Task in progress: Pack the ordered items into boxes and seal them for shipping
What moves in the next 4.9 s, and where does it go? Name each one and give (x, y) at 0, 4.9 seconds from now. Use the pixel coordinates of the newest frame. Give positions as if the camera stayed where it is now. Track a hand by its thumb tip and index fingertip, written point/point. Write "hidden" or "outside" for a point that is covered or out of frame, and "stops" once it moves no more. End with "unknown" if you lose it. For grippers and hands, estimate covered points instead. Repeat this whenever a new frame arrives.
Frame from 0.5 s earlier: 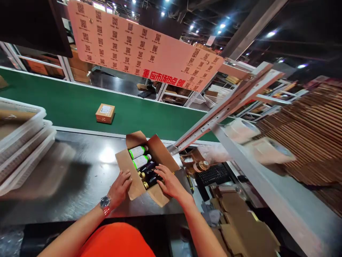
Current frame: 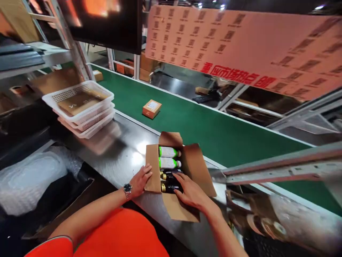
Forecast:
open printed cardboard box: (175, 173) (168, 169)
left hand: (146, 186)/(152, 173) (61, 207)/(62, 188)

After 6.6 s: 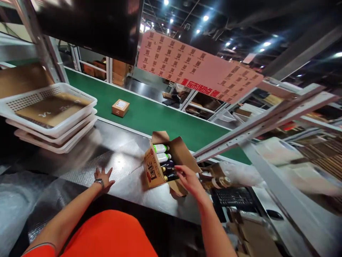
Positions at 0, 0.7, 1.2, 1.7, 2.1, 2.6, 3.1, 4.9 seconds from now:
small dark bottle with gold cap: (169, 169) (180, 158) (125, 167) (123, 167) (127, 167) (126, 168) (126, 168) (122, 167)
left hand: (113, 181)/(111, 168) (108, 184)/(111, 174) (99, 200)/(105, 186) (121, 176)/(121, 167) (130, 176)/(127, 164) (130, 177)/(126, 165) (129, 175)/(125, 163) (125, 168)/(122, 169)
right hand: (175, 174)/(172, 169) (179, 155)/(176, 154) (123, 159)/(122, 162) (128, 167)/(128, 165) (133, 184)/(132, 179) (136, 171)/(139, 162) (131, 166)/(131, 167) (161, 173)/(158, 173)

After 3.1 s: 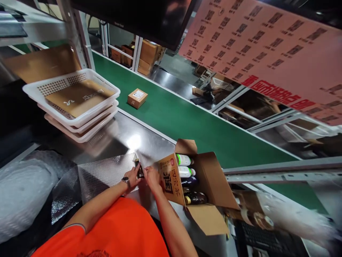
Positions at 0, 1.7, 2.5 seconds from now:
bubble wrap sheet: (113, 177) (110, 176) (106, 178)
left hand: (141, 178)/(139, 164) (137, 170)/(134, 169) (135, 172)/(134, 171)
right hand: (145, 170)/(144, 171) (182, 198)/(178, 194) (196, 194)/(191, 187)

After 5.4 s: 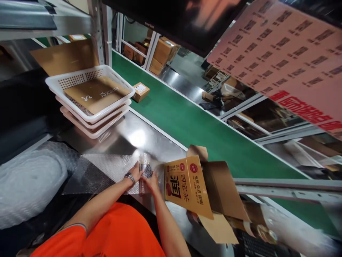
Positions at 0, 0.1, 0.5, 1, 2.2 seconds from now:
bubble wrap sheet: (115, 173) (114, 174) (114, 174) (121, 166) (127, 171)
small dark bottle with gold cap: (146, 168) (146, 169) (146, 169) (154, 173) (154, 174)
small dark bottle with gold cap: (142, 167) (142, 167) (143, 168) (151, 171) (151, 172)
left hand: (142, 172)/(140, 165) (138, 175)/(139, 166) (131, 179)/(133, 168) (132, 177)/(136, 167) (148, 190)/(151, 183)
right hand: (142, 176)/(151, 170) (142, 176)/(152, 170) (145, 176)/(155, 170) (148, 177)/(155, 167) (192, 201)/(196, 200)

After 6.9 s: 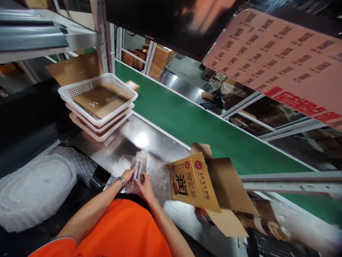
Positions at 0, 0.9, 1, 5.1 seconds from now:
bubble wrap sheet: (128, 173) (139, 173) (140, 174) (145, 178)
small dark bottle with gold cap: (136, 170) (153, 172) (153, 172) hidden
left hand: (140, 165)/(136, 176) (166, 180)/(158, 175) (165, 180)/(157, 175) (136, 187)/(143, 188)
right hand: (136, 180)/(139, 174) (207, 194)/(203, 187) (210, 195)/(206, 189) (154, 198)/(152, 194)

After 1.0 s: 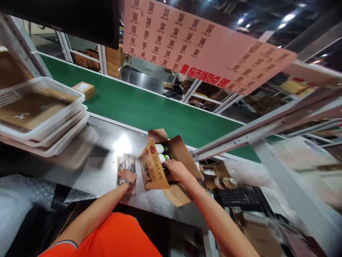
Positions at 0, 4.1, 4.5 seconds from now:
bubble wrap sheet: (107, 177) (112, 179) (113, 182)
left hand: (134, 174)/(127, 171) (103, 191)/(111, 190) (105, 196)/(107, 197)
right hand: (170, 173)/(166, 168) (123, 195)/(120, 192) unknown

